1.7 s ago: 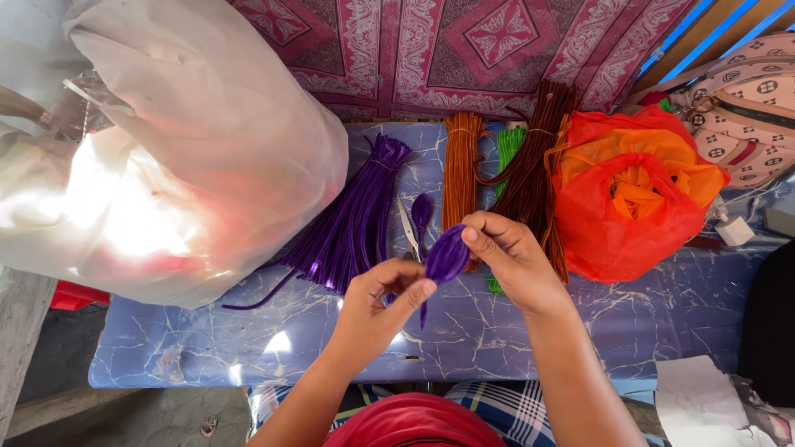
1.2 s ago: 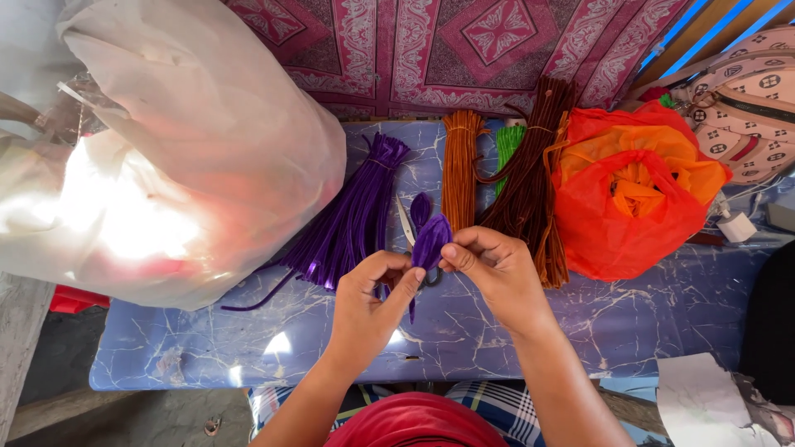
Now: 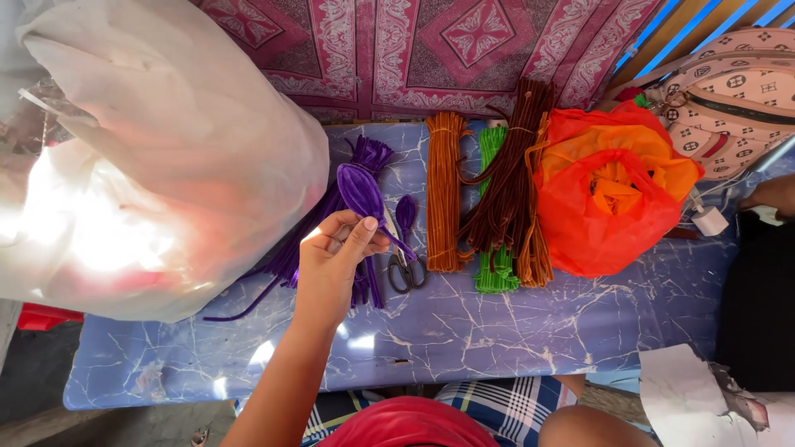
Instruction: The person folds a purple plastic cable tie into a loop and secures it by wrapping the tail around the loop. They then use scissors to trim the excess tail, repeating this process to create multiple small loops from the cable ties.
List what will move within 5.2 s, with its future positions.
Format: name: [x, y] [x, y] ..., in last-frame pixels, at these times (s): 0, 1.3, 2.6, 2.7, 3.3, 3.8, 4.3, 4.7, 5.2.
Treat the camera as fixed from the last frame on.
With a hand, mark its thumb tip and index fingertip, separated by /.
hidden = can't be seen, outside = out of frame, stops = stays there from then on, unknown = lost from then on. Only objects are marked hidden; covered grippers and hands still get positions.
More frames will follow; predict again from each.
purple pipe-cleaner petal: [360, 192] [394, 216] [402, 226] [394, 230] [385, 252] [381, 256] [386, 246] [391, 230] [389, 217]
left hand: [372, 222]/[376, 222] [392, 227]/[397, 234] [384, 222]/[394, 233] [377, 216]/[387, 230] [369, 216]/[374, 230] [367, 218]/[371, 235] [366, 215]/[368, 232] [366, 203]/[379, 209] [396, 255]/[421, 235]

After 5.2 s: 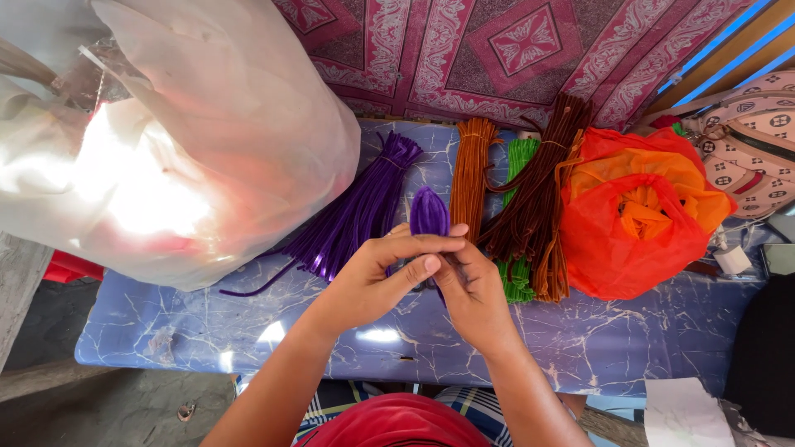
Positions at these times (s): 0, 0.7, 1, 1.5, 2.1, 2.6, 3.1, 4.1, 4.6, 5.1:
purple pipe-cleaner petal: [429, 216] [428, 242] [415, 271] [410, 283] [451, 245] [452, 253] [449, 262] [365, 216] [411, 210] [414, 211]
left hand: [437, 254]/[462, 238] [403, 226]/[412, 201] [410, 247]/[417, 252] [418, 279]/[435, 283] [431, 276]/[435, 295] [436, 286]/[440, 308] [431, 295]/[439, 308] [370, 245]/[377, 235] [398, 241]/[404, 229] [410, 249]/[409, 237]
right hand: [434, 255]/[423, 260] [433, 272]/[425, 281] [417, 293]/[409, 283] [423, 303]/[406, 310] [437, 253]/[434, 260] [444, 245]/[439, 238] [496, 208]/[491, 208] [426, 228]/[430, 235] [415, 240]/[414, 241] [424, 243]/[417, 252]

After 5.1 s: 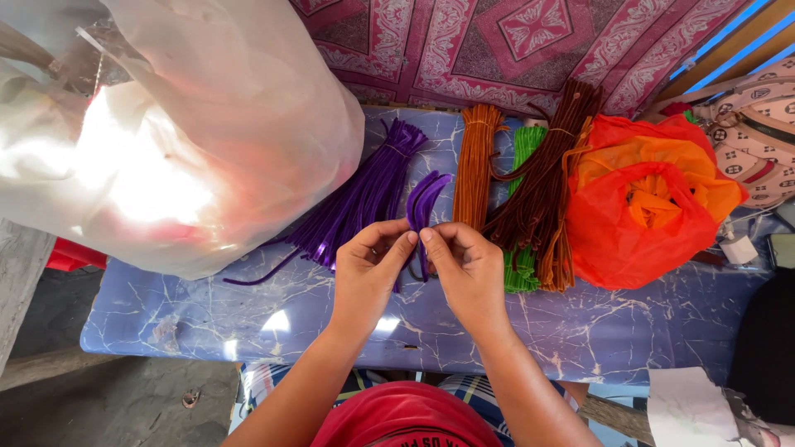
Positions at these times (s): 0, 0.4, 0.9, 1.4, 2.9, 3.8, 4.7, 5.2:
purple pipe-cleaner petal: [419, 199] [442, 217] [443, 240] [413, 206] [443, 138] stops
purple pipe-cleaner petal: [430, 200] [446, 221] [444, 244] [416, 209] hidden hidden hidden hidden
single purple pipe cleaner: hidden hidden hidden hidden hidden [422, 241] [421, 178] [432, 189]
left hand: [414, 238]/[413, 226] [422, 245]/[416, 230] [418, 252]/[414, 242] [403, 222]/[395, 217] [299, 276]/[302, 278] [327, 265]/[337, 265] [401, 257]/[404, 255] [413, 275]/[411, 267]
right hand: [428, 232]/[422, 241] [424, 239]/[425, 238] [447, 261]/[452, 212] [465, 249]/[471, 215] [357, 230]/[352, 203] [500, 229]/[495, 223] [416, 246]/[409, 257] [412, 257]/[410, 257]

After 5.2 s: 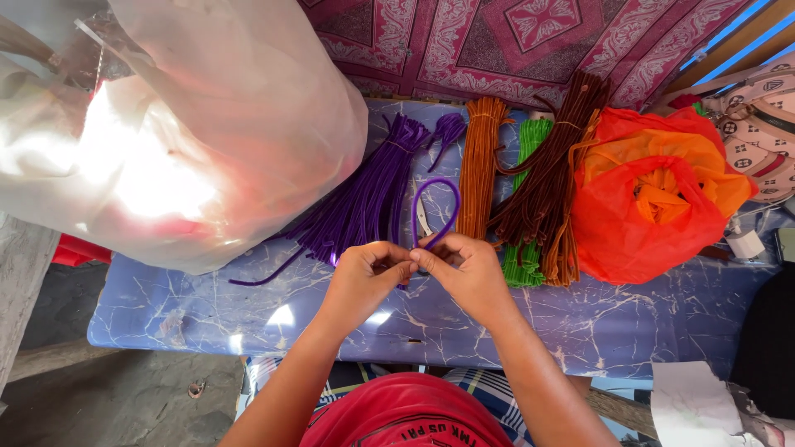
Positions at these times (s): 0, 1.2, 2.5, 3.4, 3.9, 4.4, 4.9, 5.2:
black-handled scissors: [425, 228] [425, 228] [426, 231] [399, 281] [414, 257] [420, 254] stops
single purple pipe cleaner: [436, 181] [412, 199] [360, 230] [357, 214] [397, 227] [407, 234] [363, 228] [360, 221]
left hand: [417, 268]/[415, 260] [388, 251]/[362, 251] [358, 216]/[361, 217] [354, 209]/[358, 213] [393, 231]/[402, 232] [405, 236]/[412, 245] [367, 224]/[371, 226] [361, 212]/[367, 217]
right hand: [416, 250]/[414, 250] [420, 234]/[419, 222] [421, 259]/[438, 258] [407, 302]/[399, 334] [422, 270]/[400, 305] [422, 261]/[418, 305] [426, 280]/[432, 269] [427, 270]/[440, 267]

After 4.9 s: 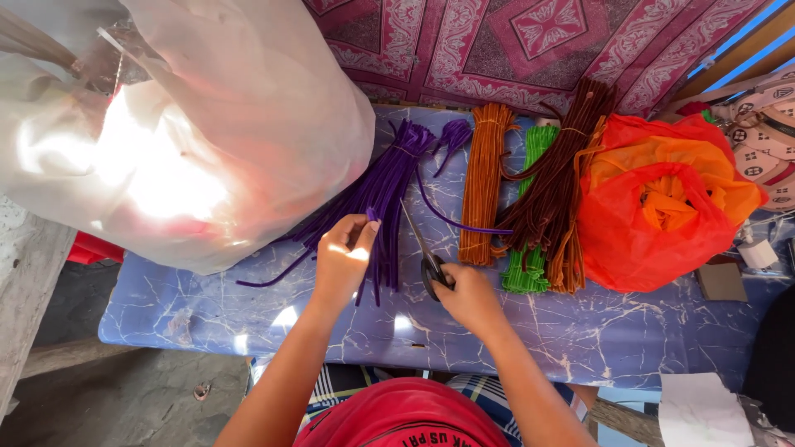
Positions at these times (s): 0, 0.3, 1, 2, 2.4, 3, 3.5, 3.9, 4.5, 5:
bundle of purple pipe cleaners: [378, 195] [378, 195] [388, 217] [370, 193] stops
single purple pipe cleaner: [370, 230] [367, 222] [378, 237] hidden hidden [373, 214] stops
single purple pipe cleaner: [451, 222] [451, 222] [463, 217] [442, 232] [463, 193] [444, 171] [437, 195] [506, 185] [516, 184] [532, 200]
left hand: [374, 226]/[378, 228] [368, 214]/[374, 219] [344, 221]/[326, 207] [393, 204]/[388, 162] [398, 206]/[408, 209] [391, 237]/[416, 240] [432, 278]/[423, 308] [428, 283]/[435, 259] [443, 294]/[439, 256] [430, 274]/[435, 261]
right hand: [432, 283]/[438, 273] [433, 273]/[445, 271] [483, 235]/[483, 238] [453, 243]/[449, 241] [534, 214]/[518, 213] [475, 235]/[463, 232] [427, 271]/[423, 262] [446, 248]/[447, 250] [448, 251]/[452, 252] [452, 258]/[452, 252]

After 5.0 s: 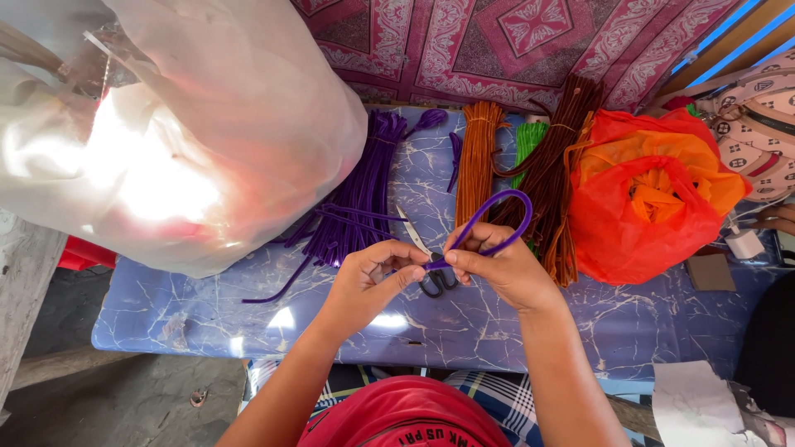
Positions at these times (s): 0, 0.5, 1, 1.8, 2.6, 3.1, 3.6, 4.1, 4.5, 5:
black-handled scissors: [427, 257] [427, 257] [427, 257] [427, 257] [431, 255] [438, 253] [448, 272] [410, 279] [418, 256] [416, 261]
single purple pipe cleaner: [520, 195] [520, 199] [510, 199] [427, 265] [374, 246] [376, 239] [369, 226] [386, 231] [410, 236] [404, 235]
left hand: [423, 272]/[427, 258] [437, 293]/[441, 279] [424, 287]/[423, 268] [381, 284]/[394, 246] [368, 255]/[372, 257] [368, 244]/[380, 242] [366, 231]/[368, 229] [383, 237]/[384, 242] [406, 244]/[406, 252] [401, 242]/[401, 250]
right hand: [444, 255]/[444, 249] [441, 266]/[442, 256] [425, 277]/[427, 270] [445, 259]/[448, 253] [438, 281]/[439, 280] [434, 290]/[446, 287] [445, 306]/[422, 325] [417, 296]/[399, 337] [436, 272]/[403, 315] [419, 277]/[420, 318]

